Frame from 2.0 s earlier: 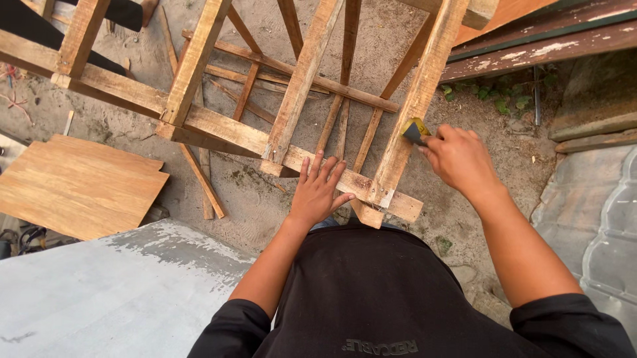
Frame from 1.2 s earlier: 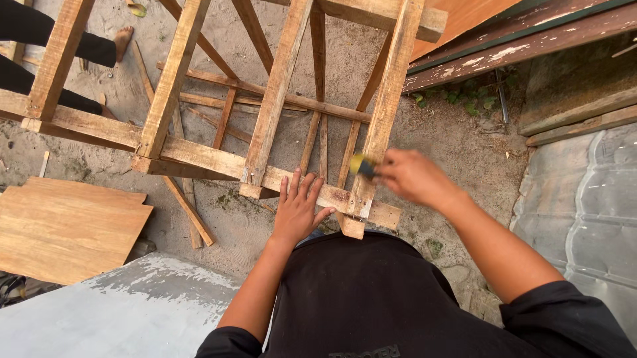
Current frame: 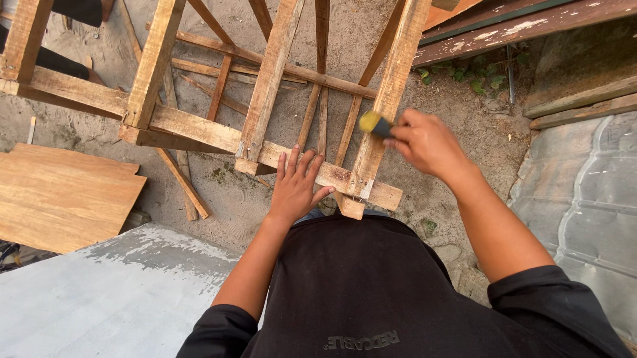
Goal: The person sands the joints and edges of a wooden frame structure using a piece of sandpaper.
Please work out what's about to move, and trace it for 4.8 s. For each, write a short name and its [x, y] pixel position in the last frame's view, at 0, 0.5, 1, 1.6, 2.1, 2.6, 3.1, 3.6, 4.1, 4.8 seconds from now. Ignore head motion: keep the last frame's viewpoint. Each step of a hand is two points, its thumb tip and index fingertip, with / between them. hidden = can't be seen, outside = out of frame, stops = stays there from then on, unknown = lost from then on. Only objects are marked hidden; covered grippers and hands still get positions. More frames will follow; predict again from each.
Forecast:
yellow and black sandpaper sheet: [376, 124] [381, 134] [397, 120] [381, 138] [389, 131] [368, 174] [370, 157] [372, 154] [374, 148] [406, 77]
left hand: [340, 184]/[323, 150] [340, 185]/[324, 149] [339, 186]/[324, 150] [354, 166]/[327, 153] [352, 163]/[326, 156] [346, 165]/[324, 158] [344, 166]/[321, 158] [342, 165]/[322, 157] [338, 174]/[322, 154] [341, 173]/[324, 157]
right hand: [385, 151]/[388, 143] [390, 155]/[399, 153] [397, 144]/[414, 144] [385, 159]/[395, 143] [392, 151]/[386, 142] [371, 190]/[353, 173] [359, 155]/[340, 151] [358, 156]/[342, 151] [371, 154]/[350, 147] [391, 95]/[375, 76]

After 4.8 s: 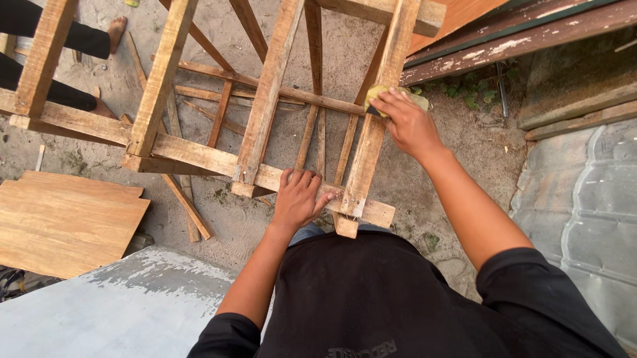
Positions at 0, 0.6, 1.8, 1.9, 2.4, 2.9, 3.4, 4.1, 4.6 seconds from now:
yellow and black sandpaper sheet: [393, 99] [383, 124] [384, 154] [385, 150] [385, 150] [383, 150] [380, 134] [352, 176] [357, 171]
left hand: [336, 192]/[319, 177] [337, 191]/[320, 174] [341, 194]/[322, 174] [341, 194]/[321, 172] [343, 194]/[321, 176] [345, 195]/[320, 175] [340, 197]/[318, 176] [337, 201]/[318, 170] [322, 208]/[313, 173]
right hand: [380, 116]/[363, 99] [365, 140]/[353, 121] [376, 170]/[361, 149] [373, 167]/[361, 147] [366, 166]/[360, 149] [367, 164]/[358, 146] [364, 153]/[356, 134] [355, 178]/[332, 167] [354, 181]/[340, 163]

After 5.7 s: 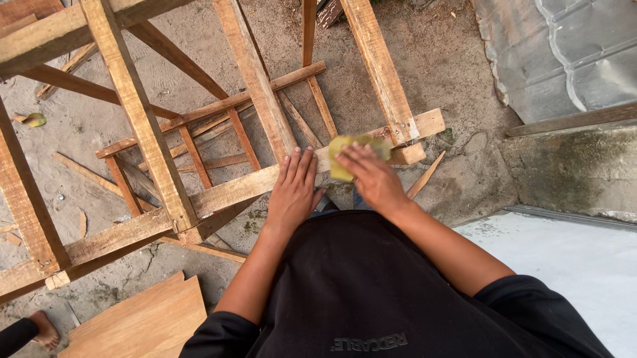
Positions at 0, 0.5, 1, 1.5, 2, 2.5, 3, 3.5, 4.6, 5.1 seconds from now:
yellow and black sandpaper sheet: [356, 155] [365, 139] [341, 158] [371, 151] [425, 123] [402, 135] [405, 113] [399, 33] [373, 37] [387, 72]
left hand: [326, 190]/[313, 154] [324, 181]/[309, 148] [320, 179]/[306, 148] [314, 180]/[303, 150] [345, 181]/[320, 153] [409, 168]/[373, 145] [406, 145]/[372, 140] [411, 138]/[374, 133] [411, 145]/[382, 153] [400, 139]/[379, 156]
right hand: [349, 164]/[333, 148] [355, 158]/[338, 141] [345, 170]/[324, 152] [373, 157]/[356, 140] [427, 137]/[420, 122] [415, 150]/[392, 149] [400, 114]/[386, 120] [391, 65]/[373, 66] [380, 51]/[362, 60] [394, 76]/[383, 86]

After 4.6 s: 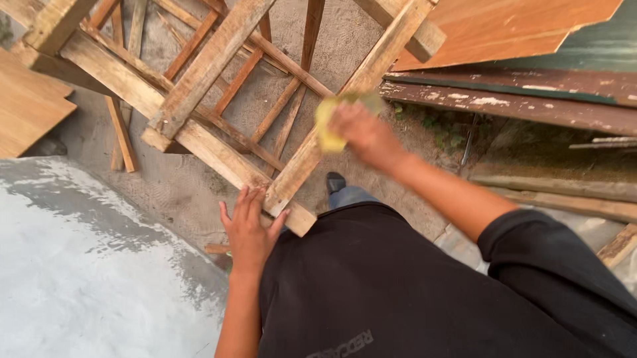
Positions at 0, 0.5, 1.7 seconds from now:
yellow and black sandpaper sheet: [343, 118] [328, 151] [331, 90]
left hand: [288, 215]/[265, 194] [287, 201]/[258, 192] [289, 198]/[259, 190]
right hand: [338, 132]/[319, 121] [330, 159]/[313, 155] [341, 108]/[323, 103]

